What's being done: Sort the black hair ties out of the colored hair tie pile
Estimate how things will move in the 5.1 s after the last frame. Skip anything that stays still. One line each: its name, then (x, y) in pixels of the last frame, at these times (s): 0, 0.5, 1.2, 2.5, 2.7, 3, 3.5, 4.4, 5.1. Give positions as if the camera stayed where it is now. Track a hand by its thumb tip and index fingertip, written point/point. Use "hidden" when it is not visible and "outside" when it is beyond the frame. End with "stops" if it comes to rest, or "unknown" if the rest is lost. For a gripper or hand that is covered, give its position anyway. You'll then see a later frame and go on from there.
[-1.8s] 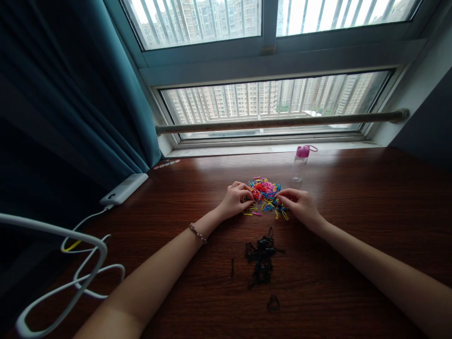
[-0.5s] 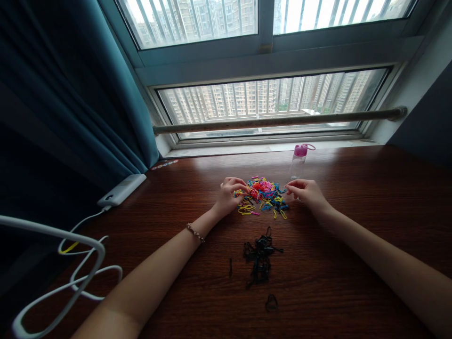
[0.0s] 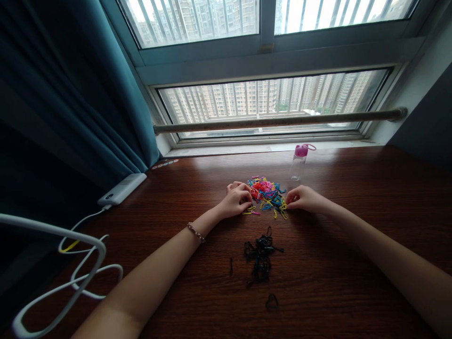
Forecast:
black hair tie: hidden hidden (281, 250) (277, 258) (277, 258) (277, 258) (277, 258) (277, 258) hidden
black hair tie: hidden hidden hidden hidden hidden (282, 198) (267, 245) hidden hidden
black hair tie: hidden hidden hidden hidden hidden hidden hidden (268, 211) (281, 250)
left hand: (251, 203)/(251, 204) (248, 192)/(248, 193) (281, 251)/(280, 250) (253, 198)/(258, 191) (262, 209)/(270, 203) (262, 207)/(266, 205) (258, 204)/(258, 201) (265, 214)/(269, 213) (277, 253)/(281, 257)
right hand: (286, 207)/(287, 206) (290, 211)/(291, 209) (292, 210)/(292, 209) (287, 195)/(284, 194) (284, 202)/(285, 202) (283, 199)/(284, 200) (271, 247)/(267, 242) (288, 193)/(284, 193) (287, 194)/(286, 194)

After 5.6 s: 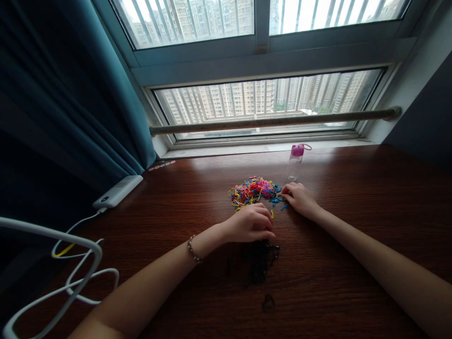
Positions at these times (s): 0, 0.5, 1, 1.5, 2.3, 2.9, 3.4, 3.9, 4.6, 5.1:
black hair tie: hidden (277, 187) (269, 209) (254, 266) hidden hidden hidden hidden hidden hidden
black hair tie: hidden hidden hidden hidden hidden hidden (255, 194) (255, 237) hidden hidden
left hand: (275, 239)/(272, 236) (271, 225)/(276, 203) (264, 213)/(270, 210) (270, 222)/(276, 205) (270, 224)/(275, 205) (270, 224)/(275, 207) (253, 195)/(253, 194) (256, 233)/(255, 236) (238, 189)/(241, 184) (238, 191)/(242, 187)
right hand: (283, 194)/(283, 196) (280, 187)/(280, 188) (272, 210)/(271, 211) (262, 266)/(251, 264) (282, 195)/(275, 196) (289, 189)/(283, 189) (284, 195)/(275, 195) (279, 191)/(279, 190) unknown

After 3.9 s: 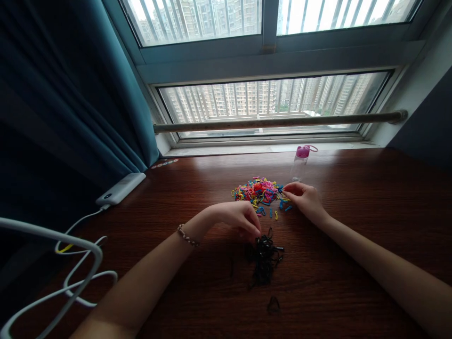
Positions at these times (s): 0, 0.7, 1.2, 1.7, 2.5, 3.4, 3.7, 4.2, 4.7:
pile of colored hair ties: (261, 193) (261, 193) (261, 193) (261, 193) (262, 193) (263, 195) (263, 195) (252, 192) (255, 196)
black hair tie: hidden hidden hidden hidden hidden hidden (251, 189) (271, 242) hidden
left hand: (261, 234)/(260, 237) (242, 189)/(245, 184) (242, 191)/(246, 187) (245, 201)/(260, 193) (244, 196)/(255, 189) (244, 191)/(248, 188) (249, 191)/(248, 187) (271, 238)/(273, 240) (247, 194)/(255, 183)

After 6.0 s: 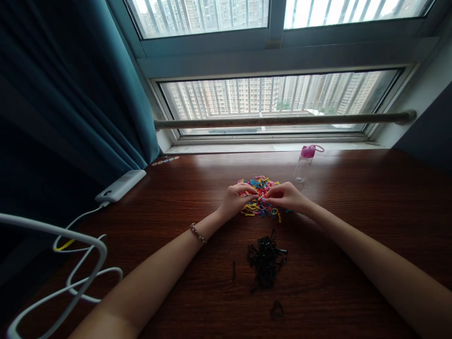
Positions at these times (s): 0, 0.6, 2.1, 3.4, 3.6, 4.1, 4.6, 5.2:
left hand: (259, 198)/(258, 195) (257, 196)/(254, 193) (257, 210)/(268, 209) (263, 213)/(263, 214) (255, 198)/(259, 192) (249, 194)/(251, 194) (248, 188)/(251, 187) (251, 190)/(252, 189)
right hand: (265, 201)/(266, 202) (264, 204)/(264, 205) (294, 285)/(266, 283) (264, 206)/(256, 198) (266, 205)/(259, 200) (275, 181)/(275, 178) (281, 175)/(277, 179) (278, 177)/(273, 184)

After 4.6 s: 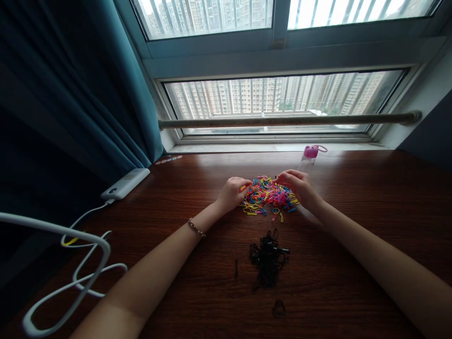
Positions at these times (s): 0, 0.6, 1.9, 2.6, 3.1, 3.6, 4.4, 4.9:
left hand: (250, 187)/(253, 186) (253, 189)/(255, 188) (249, 183)/(250, 183) (252, 186)/(253, 186) (255, 195)/(257, 184) (249, 190)/(253, 189) (253, 193)/(255, 195) (248, 183)/(249, 181)
right hand: (284, 174)/(280, 179) (281, 176)/(275, 183) (272, 188)/(271, 187) (267, 208)/(266, 206) (277, 190)/(274, 185) (279, 178)/(277, 176) (278, 191)/(274, 194) (276, 195)/(269, 198)

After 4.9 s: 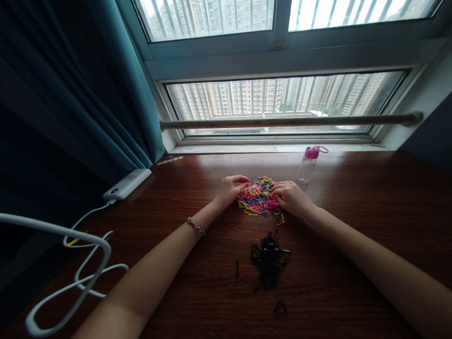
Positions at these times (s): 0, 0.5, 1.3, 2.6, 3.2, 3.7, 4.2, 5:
black hair tie: hidden hidden hidden hidden hidden hidden (270, 197) (269, 222)
left hand: (249, 184)/(250, 182) (254, 193)/(261, 190) (256, 197)/(260, 196) (256, 198)/(258, 197) (255, 199)/(258, 197) (255, 199)/(258, 198) (255, 197)/(257, 197) (250, 187)/(253, 185)
right hand: (277, 196)/(270, 199) (281, 191)/(274, 194) (282, 189)/(279, 189) (281, 192)/(278, 186) (277, 187)/(278, 185) (279, 191)/(269, 193) (274, 195)/(272, 199) (273, 224)/(271, 221)

